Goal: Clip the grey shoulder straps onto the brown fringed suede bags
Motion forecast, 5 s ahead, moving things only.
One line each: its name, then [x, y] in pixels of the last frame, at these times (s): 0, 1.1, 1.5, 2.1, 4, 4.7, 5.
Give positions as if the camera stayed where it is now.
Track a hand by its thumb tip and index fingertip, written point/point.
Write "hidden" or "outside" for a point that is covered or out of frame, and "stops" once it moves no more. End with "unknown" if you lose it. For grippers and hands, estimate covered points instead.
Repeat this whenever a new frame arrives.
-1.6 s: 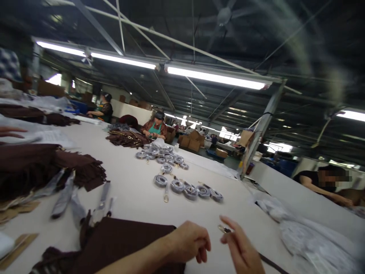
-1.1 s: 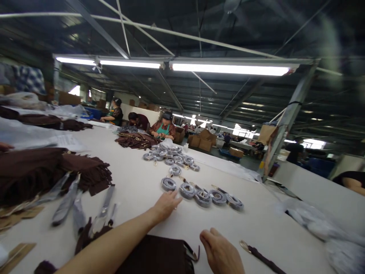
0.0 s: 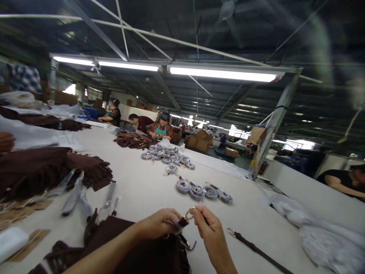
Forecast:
coiled grey shoulder strap: [171, 228] [155, 222] [159, 220] [182, 223] [192, 262] stops
brown fringed suede bag: [128, 247] [128, 247] [128, 247] [128, 247] [128, 246] [134, 238] [128, 232]
left hand: [181, 231]/[182, 235] [182, 212]/[181, 222] [187, 216]/[190, 229] [185, 204]/[184, 212] [104, 267]/[106, 273] outside outside
right hand: [195, 209]/[192, 217] [193, 215]/[192, 232] [190, 216]/[188, 234] [197, 212]/[194, 209] [169, 270]/outside outside unknown

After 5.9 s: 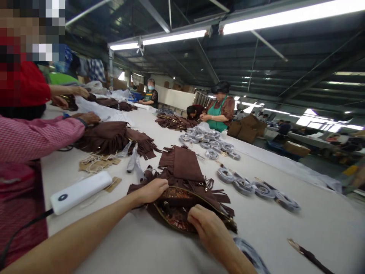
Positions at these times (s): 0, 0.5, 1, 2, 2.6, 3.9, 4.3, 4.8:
coiled grey shoulder strap: [251, 256] [221, 242] [230, 250] [218, 243] [221, 241] [224, 252] [204, 242] [195, 241]
left hand: [169, 185]/[164, 190] [162, 207]/[167, 205] [167, 195]/[170, 196] [169, 208]/[172, 204] [164, 202]/[169, 202] [183, 217]/[181, 221] [178, 206]/[178, 209] [178, 205]/[176, 207]
right hand: [191, 216]/[191, 228] [169, 205]/[170, 215] [175, 204]/[177, 213] [171, 199]/[170, 209] [171, 208]/[174, 221] [192, 188]/[185, 181] [197, 182]/[193, 188] [187, 190]/[187, 189]

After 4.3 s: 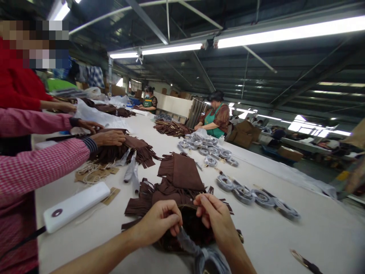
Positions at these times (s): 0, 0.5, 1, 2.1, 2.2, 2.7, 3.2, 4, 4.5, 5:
coiled grey shoulder strap: [210, 262] [202, 262] [203, 265] [201, 265] [201, 266] [204, 267] outside [217, 269] hidden hidden
brown fringed suede bag: [185, 215] [183, 215] [184, 217] [182, 218] [182, 219] [183, 217] [190, 219] [183, 225] [182, 216] [181, 221]
left hand: [181, 221]/[180, 223] [181, 219]/[179, 221] [179, 212]/[175, 214] [171, 222]/[172, 227] [170, 223]/[171, 228] [173, 221]/[173, 224] [175, 213]/[174, 215] [156, 235]/[168, 227] [164, 230]/[174, 229] [142, 239]/[155, 232]
right hand: [199, 194]/[195, 200] [189, 203]/[189, 201] [179, 211]/[181, 213] [175, 219]/[178, 225] [176, 220]/[179, 229] [180, 216]/[179, 218] [220, 209]/[218, 214] outside/[204, 267] [196, 221]/[186, 209] [197, 259]/[187, 241]

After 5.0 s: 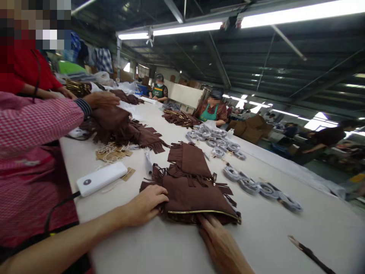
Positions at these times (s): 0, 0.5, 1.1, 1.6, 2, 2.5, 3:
left hand: [157, 209]/[168, 205] [172, 212]/[188, 205] [167, 197]/[182, 201] [227, 257]/[229, 257] [244, 256]/[235, 236] [222, 239]/[231, 240] [218, 237]/[225, 236]
right hand: [204, 230]/[195, 215] [255, 216]/[234, 202] [238, 223]/[226, 223] [259, 257]/[259, 266] [254, 249]/[253, 259] [253, 252]/[257, 265] [241, 254]/[249, 268]

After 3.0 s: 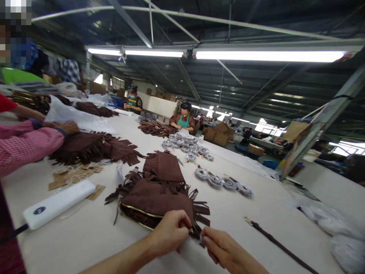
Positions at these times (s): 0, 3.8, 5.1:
brown fringed suede bag: [165, 167] [146, 199] [170, 193]
left hand: [185, 233]/[190, 230] [119, 202]/[127, 211] [134, 209]/[133, 216]
right hand: [201, 240]/[208, 251] [203, 233]/[201, 237] [209, 206]/[205, 209]

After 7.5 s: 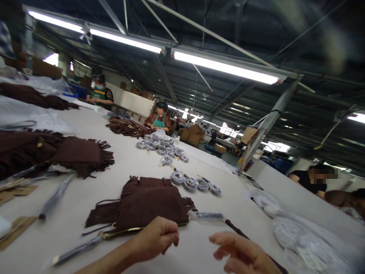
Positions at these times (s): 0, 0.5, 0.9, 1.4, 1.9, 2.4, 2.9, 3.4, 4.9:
brown fringed suede bag: [149, 205] [146, 203] [152, 205] [143, 203] [143, 203] [143, 203] [143, 203] [143, 203] [153, 205]
coiled grey shoulder strap: [177, 178] [177, 178] [177, 178] [163, 198] [146, 230] [146, 244] [153, 250] [151, 244] outside
left hand: [178, 241]/[177, 251] [169, 211]/[167, 216] [160, 219]/[159, 214] [152, 181]/[160, 188] [164, 196]/[169, 195] [172, 208]/[182, 200] [168, 217]/[180, 198] [171, 204]/[177, 206] [147, 211]/[145, 214]
right hand: [226, 247]/[219, 231] [178, 204]/[177, 214] [172, 180]/[174, 179] [163, 212]/[163, 205] [170, 206]/[164, 203] [178, 215]/[172, 198] [179, 213]/[171, 217] [173, 212]/[169, 226] [192, 232]/[193, 236]

